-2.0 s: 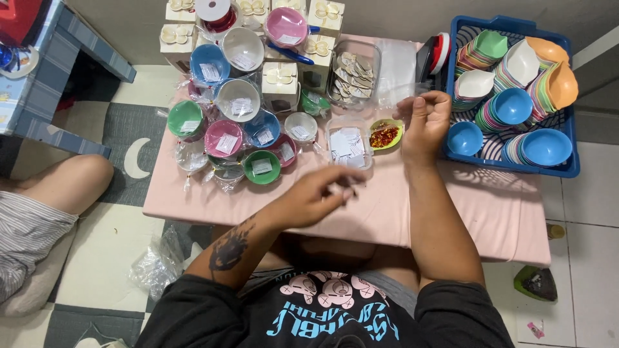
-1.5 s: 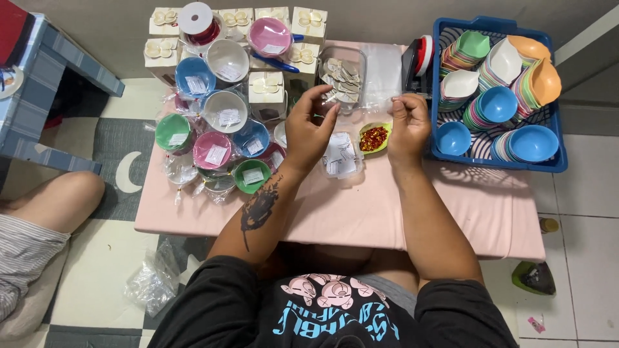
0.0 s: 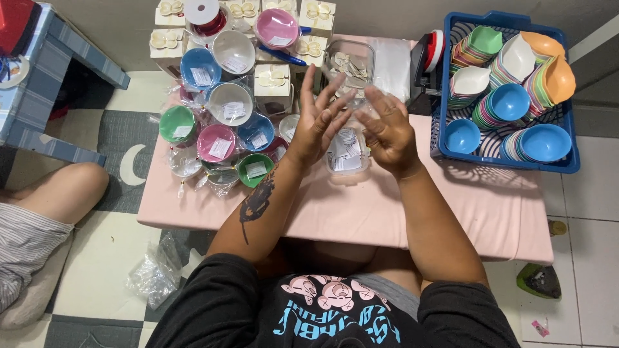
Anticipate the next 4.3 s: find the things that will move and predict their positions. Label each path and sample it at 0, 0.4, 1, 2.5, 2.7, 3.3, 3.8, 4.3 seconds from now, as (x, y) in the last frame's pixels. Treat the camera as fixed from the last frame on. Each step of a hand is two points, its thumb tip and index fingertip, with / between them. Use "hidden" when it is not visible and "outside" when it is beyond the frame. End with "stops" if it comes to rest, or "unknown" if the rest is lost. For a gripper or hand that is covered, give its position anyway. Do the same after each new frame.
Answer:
clear plastic bag: (343, 97) (316, 97) (318, 107) (329, 110) (311, 98) (299, 88) (309, 93) (332, 109)
small blue bowl: (462, 136) (462, 136) (462, 136) (462, 111) (389, 130) (345, 126) (341, 116) (351, 118)
left hand: (327, 113)/(311, 66) (320, 114)/(308, 65) (334, 120)/(325, 74) (317, 105)/(309, 69) (314, 105)/(293, 69) (331, 113)/(293, 69) (341, 122)/(306, 74) (358, 132)/(326, 78)
right hand: (362, 131)/(351, 114) (326, 154)/(327, 118) (323, 167)/(321, 125) (488, 101)/(492, 96) (409, 124)/(409, 120) (362, 122)/(363, 119) (362, 117)/(360, 115) (367, 111)/(367, 114)

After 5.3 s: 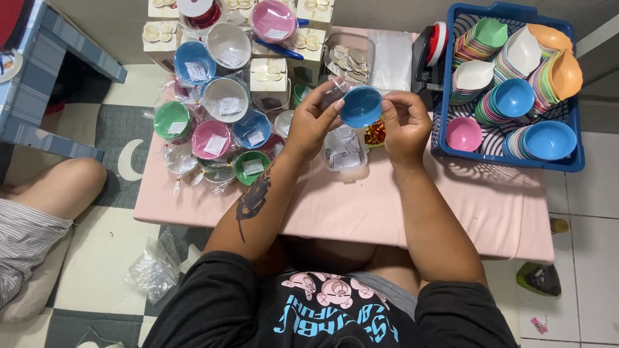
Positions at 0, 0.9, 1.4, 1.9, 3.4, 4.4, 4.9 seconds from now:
clear plastic bag: (356, 102) (352, 103) (333, 87) (332, 88) (340, 89) (346, 96) (345, 100)
small blue bowl: (361, 106) (346, 105) (323, 88) (321, 89) (327, 91) (341, 98) (339, 101)
small white paper label: hidden hidden hidden hidden (394, 89) (359, 94) (349, 106)
left hand: (340, 105)/(337, 77) (340, 104)/(336, 77) (311, 91)/(303, 66) (310, 91)/(303, 66) (316, 92)/(311, 68) (330, 101)/(329, 75) (331, 99)/(328, 76)
right hand: (382, 102)/(386, 103) (392, 98)/(382, 102) (366, 113)/(372, 97) (336, 162)/(338, 147) (402, 93)/(404, 82) (378, 119)/(371, 99) (361, 123)/(359, 97)

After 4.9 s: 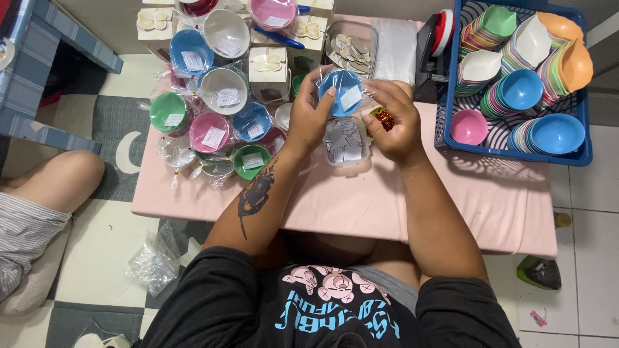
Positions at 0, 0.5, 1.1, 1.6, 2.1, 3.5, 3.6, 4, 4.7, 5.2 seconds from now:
clear plastic bag: (347, 92) (349, 95) (354, 99) (360, 98) (360, 108) (360, 118) (360, 118) (354, 117) (353, 125) (345, 124)
small blue bowl: (340, 93) (344, 96) (351, 100) (357, 98) (348, 110) (346, 124) (346, 124) (342, 123) (346, 127) (338, 127)
small white paper label: (351, 98) (347, 107) (353, 103) (355, 104) (348, 113) hidden hidden hidden hidden hidden
left hand: (332, 90)/(329, 67) (335, 91)/(331, 67) (342, 97)/(339, 66) (349, 106)/(328, 62) (364, 121)/(360, 85) (348, 124)/(351, 108) (350, 127)/(350, 112) (352, 127)/(347, 112) (349, 126)/(347, 115) (351, 128)/(343, 118)
right hand: (363, 115)/(362, 89) (362, 115)/(365, 103) (372, 100)/(374, 96) (383, 97)/(380, 93) (380, 96)/(369, 98) (371, 104)/(372, 106) (372, 103)/(373, 105) (346, 140)/(356, 92) (359, 118)/(360, 114) (355, 126)/(345, 121)

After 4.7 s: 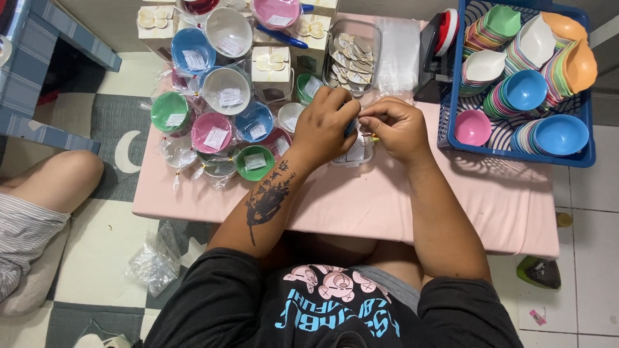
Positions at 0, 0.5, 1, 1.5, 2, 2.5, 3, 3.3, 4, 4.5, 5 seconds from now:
clear plastic bag: (356, 124) (348, 122) (352, 124) (354, 125) (353, 125) (356, 125) (355, 108) (354, 105) (353, 116) (356, 115) (353, 105)
small blue bowl: (349, 126) (341, 125) (345, 124) (347, 126) (348, 125) (350, 127) (350, 106) (348, 104) (349, 115) (352, 115) (348, 105)
left hand: (352, 125)/(351, 113) (354, 127)/(346, 117) (352, 127)/(352, 114) (354, 125)/(351, 114) (354, 123)/(350, 113) (353, 114)/(353, 109) (360, 118)/(363, 87) (354, 115)/(359, 93) (353, 116)/(356, 100) (361, 124)/(366, 96) (357, 115)/(362, 98)
right hand: (363, 117)/(363, 113) (359, 125)/(349, 120) (359, 121)/(357, 120) (369, 116)/(360, 114) (355, 122)/(356, 115) (365, 112)/(361, 112) (371, 108)/(372, 107) (366, 107)/(368, 99) (362, 113)/(361, 113) (369, 111)/(367, 112) (366, 112)/(368, 107)

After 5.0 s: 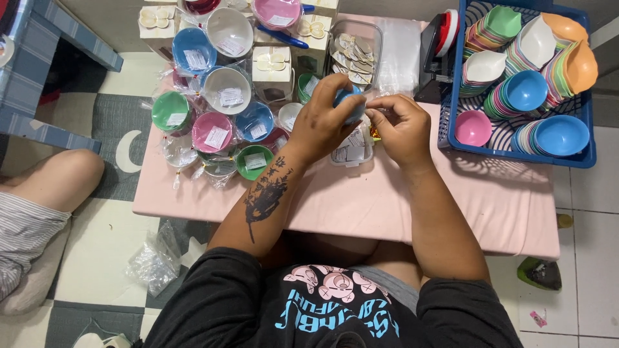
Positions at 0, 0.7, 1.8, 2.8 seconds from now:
clear plastic bag: (353, 104) (358, 104) (361, 101) (348, 140)
small blue bowl: (348, 104) (354, 104) (358, 102) (344, 141)
small white paper label: hidden hidden (349, 101) (343, 147)
left hand: (357, 115)/(363, 98) (368, 121)/(371, 94) (364, 115)/(368, 111) (361, 127)/(362, 119)
right hand: (366, 112)/(369, 107) (371, 106)/(374, 106) (379, 103)/(379, 99) (366, 118)/(364, 116)

